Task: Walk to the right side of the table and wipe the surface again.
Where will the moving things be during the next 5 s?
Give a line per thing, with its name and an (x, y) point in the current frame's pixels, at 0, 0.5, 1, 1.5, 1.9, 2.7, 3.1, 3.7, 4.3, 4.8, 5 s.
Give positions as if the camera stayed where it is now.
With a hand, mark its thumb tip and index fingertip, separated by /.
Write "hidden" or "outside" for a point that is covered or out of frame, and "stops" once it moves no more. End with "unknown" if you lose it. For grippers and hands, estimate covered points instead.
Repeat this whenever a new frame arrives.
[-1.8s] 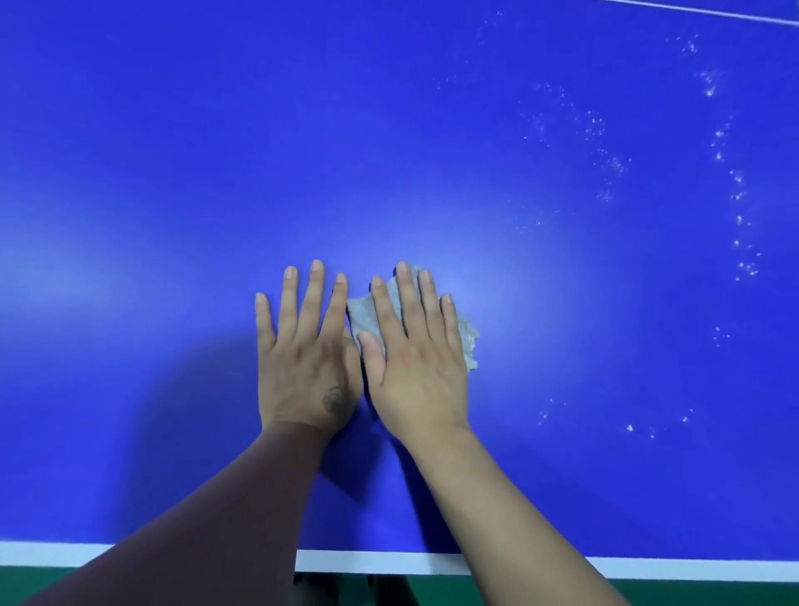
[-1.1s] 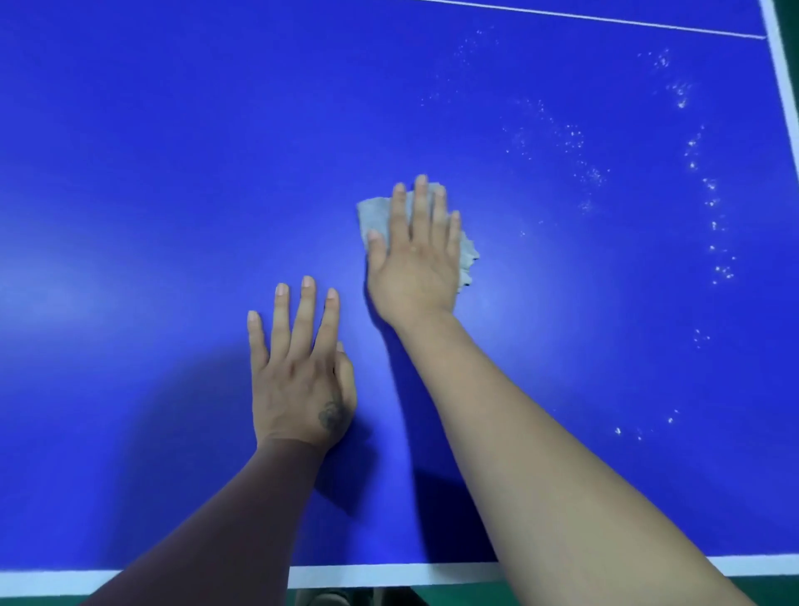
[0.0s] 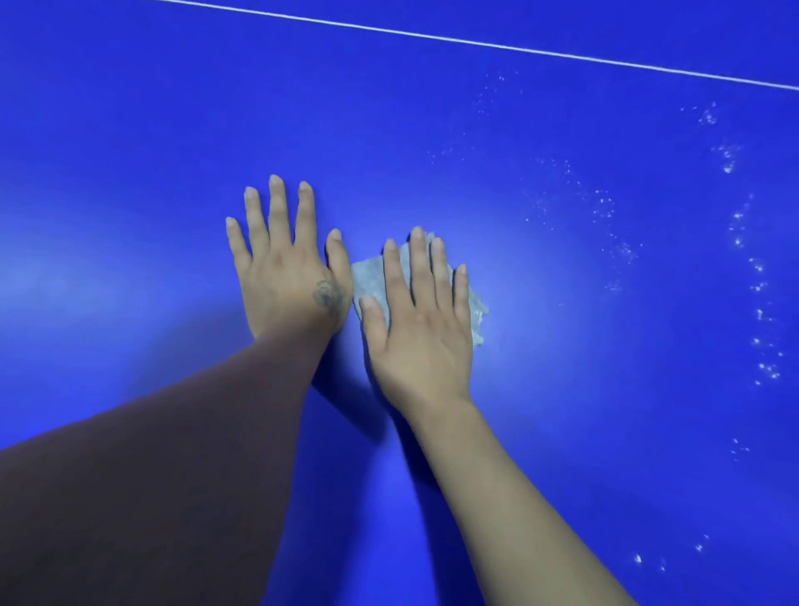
small grey cleaning cloth: (416, 294) (483, 216) (434, 231) (464, 152) (428, 208) (439, 104) (503, 138) (415, 93) (504, 63) (526, 180) (596, 193)
left hand: (329, 233)/(295, 185) (327, 233)/(293, 185) (327, 234)/(294, 186) (331, 235)/(295, 187) (330, 234)/(295, 188) (370, 158)/(327, 113) (369, 159)/(326, 115) (359, 161)/(329, 117) (365, 158)/(328, 114) (362, 162)/(323, 116) (464, 197)/(442, 142)
right hand: (377, 296)/(403, 246) (451, 196)/(490, 158) (408, 230)/(422, 185) (430, 128)/(469, 92) (385, 208)/(420, 159) (403, 88)/(431, 48) (472, 119)/(507, 87) (378, 81)/(397, 44) (475, 37)/(507, 8) (493, 165)/(522, 129) (568, 172)/(608, 144)

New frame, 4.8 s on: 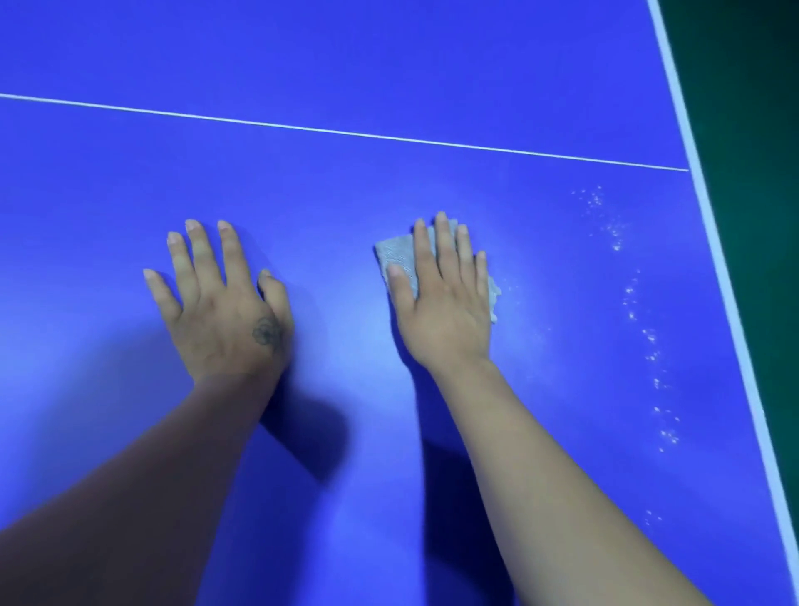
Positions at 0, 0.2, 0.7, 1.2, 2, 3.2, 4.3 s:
small grey cleaning cloth: (434, 276) (502, 283) (484, 192) (494, 265) (504, 324) (571, 324) (456, 350)
left hand: (258, 275)/(210, 227) (371, 303)/(345, 247) (400, 312)/(369, 260) (390, 311)/(369, 262) (377, 315)/(361, 263) (377, 312)/(363, 265) (375, 521)/(350, 461)
right hand: (400, 266)/(426, 224) (473, 266)/(509, 233) (457, 167)/(496, 139) (463, 260)/(488, 218) (471, 317)/(496, 271) (545, 302)/(581, 271) (421, 334)/(458, 291)

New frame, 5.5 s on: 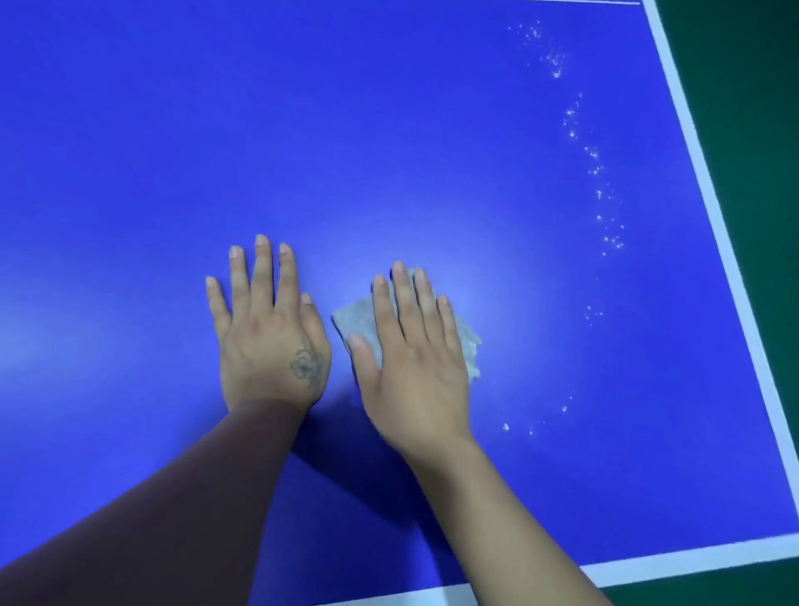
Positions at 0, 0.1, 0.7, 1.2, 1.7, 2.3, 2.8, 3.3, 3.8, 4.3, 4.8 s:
small grey cleaning cloth: (403, 339) (444, 367) (412, 325) (564, 462) (492, 484) (586, 366) (595, 422) (565, 275) (616, 348) (580, 212) (645, 250)
left hand: (297, 295)/(274, 250) (296, 296)/(275, 250) (301, 295)/(275, 249) (302, 296)/(273, 248) (486, 309)/(461, 258) (466, 321)/(450, 269) (462, 320)/(445, 269) (459, 319)/(442, 269) (456, 308)/(439, 267) (480, 148)/(448, 110) (469, 146)/(446, 108)
right hand: (366, 335)/(391, 281) (405, 369)/(428, 311) (370, 312)/(411, 265) (526, 444)/(566, 393) (444, 473)/(471, 415) (555, 342)/(599, 305) (555, 416)/(589, 363) (531, 253)/(577, 218) (577, 338)/(613, 290) (557, 192)/(590, 157) (601, 233)/(652, 200)

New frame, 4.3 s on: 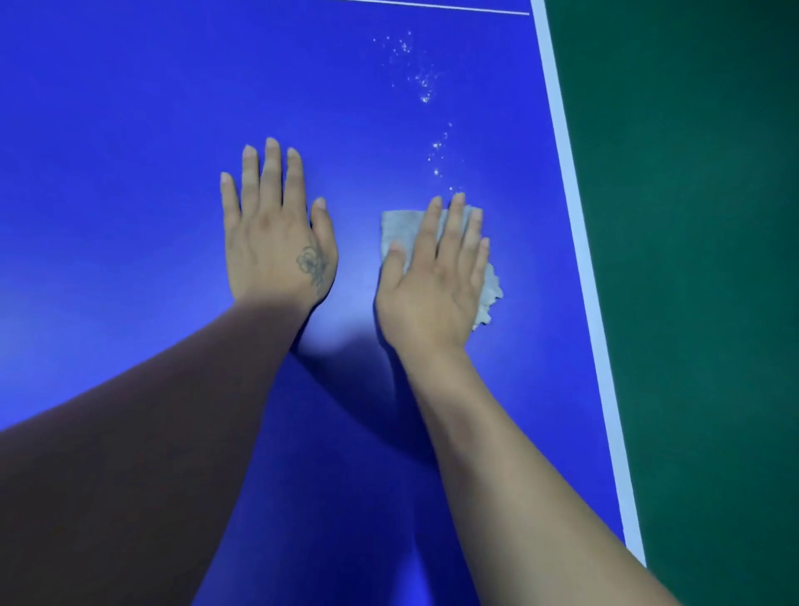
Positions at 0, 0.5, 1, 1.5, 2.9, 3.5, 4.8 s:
small grey cleaning cloth: (436, 266) (502, 311) (397, 193) (472, 197) (321, 52) (423, 42) (436, 83)
left hand: (316, 196)/(282, 148) (304, 194)/(279, 145) (306, 198)/(281, 151) (302, 200)/(282, 152) (306, 206)/(284, 161) (308, 205)/(286, 158) (399, 181)/(352, 143)
right hand: (407, 246)/(449, 204) (457, 290)/(516, 252) (363, 174)/(394, 130) (438, 178)/(478, 143) (278, 40)/outside (386, 12)/outside (402, 74)/(422, 37)

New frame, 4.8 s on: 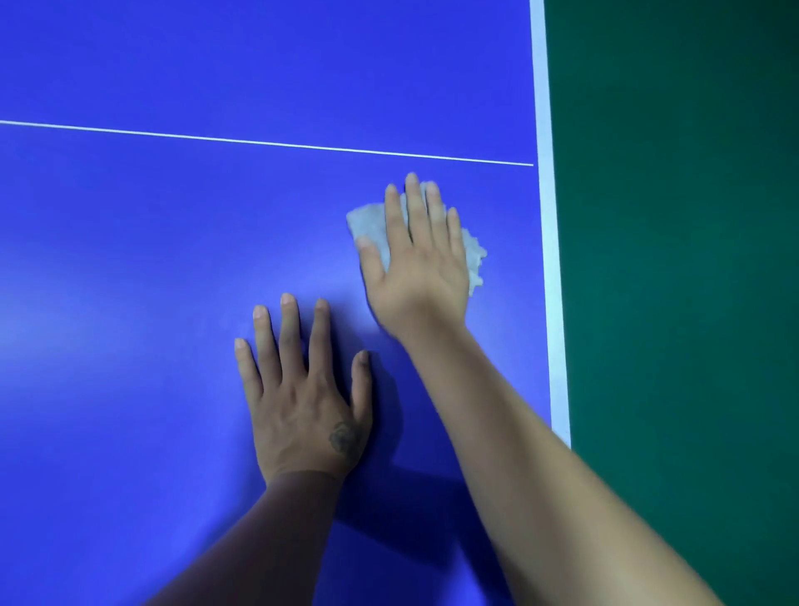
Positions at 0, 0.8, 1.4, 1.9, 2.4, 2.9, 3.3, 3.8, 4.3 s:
small grey cleaning cloth: (413, 242) (426, 272) (524, 316) (495, 505) (493, 425) outside (508, 500) outside outside
left hand: (353, 355)/(310, 308) (346, 356)/(309, 306) (347, 355)/(310, 306) (350, 363)/(312, 311) (338, 572)/(323, 500) (334, 564)/(322, 492) (337, 564)/(324, 492) (335, 566)/(322, 497) (337, 575)/(325, 503)
right hand: (373, 238)/(403, 193) (383, 264)/(416, 220) (485, 282)/(548, 262) (465, 492)/(488, 436) (459, 406)/(504, 362) outside/(531, 568) (476, 475)/(516, 424) outside outside

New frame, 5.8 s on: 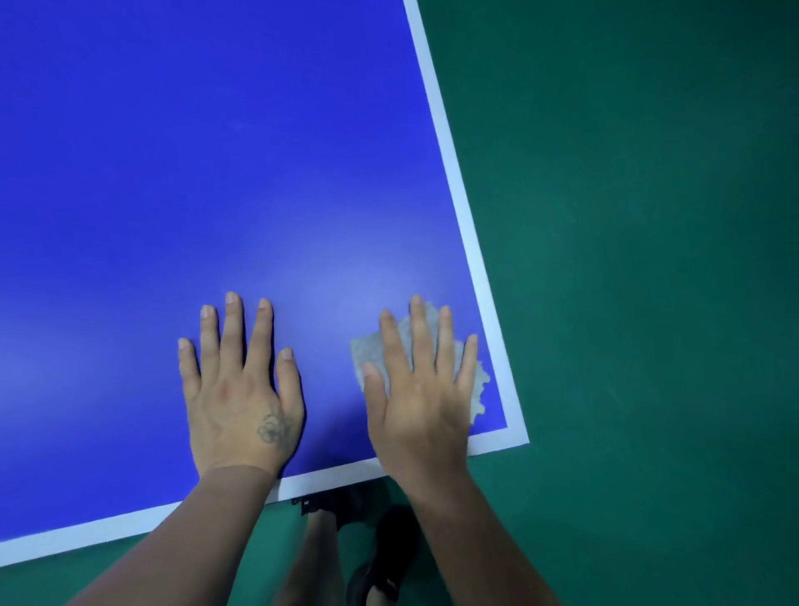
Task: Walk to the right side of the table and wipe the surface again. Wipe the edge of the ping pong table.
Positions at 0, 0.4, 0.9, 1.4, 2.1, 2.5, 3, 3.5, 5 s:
small grey cleaning cloth: (418, 369) (492, 424) (514, 504) outside hidden hidden hidden hidden hidden
left hand: (278, 351)/(253, 305) (275, 351)/(253, 305) (379, 528)/(371, 466) unknown
right hand: (383, 361)/(396, 318) (491, 405)/(515, 353) (513, 526)/(546, 449) outside unknown

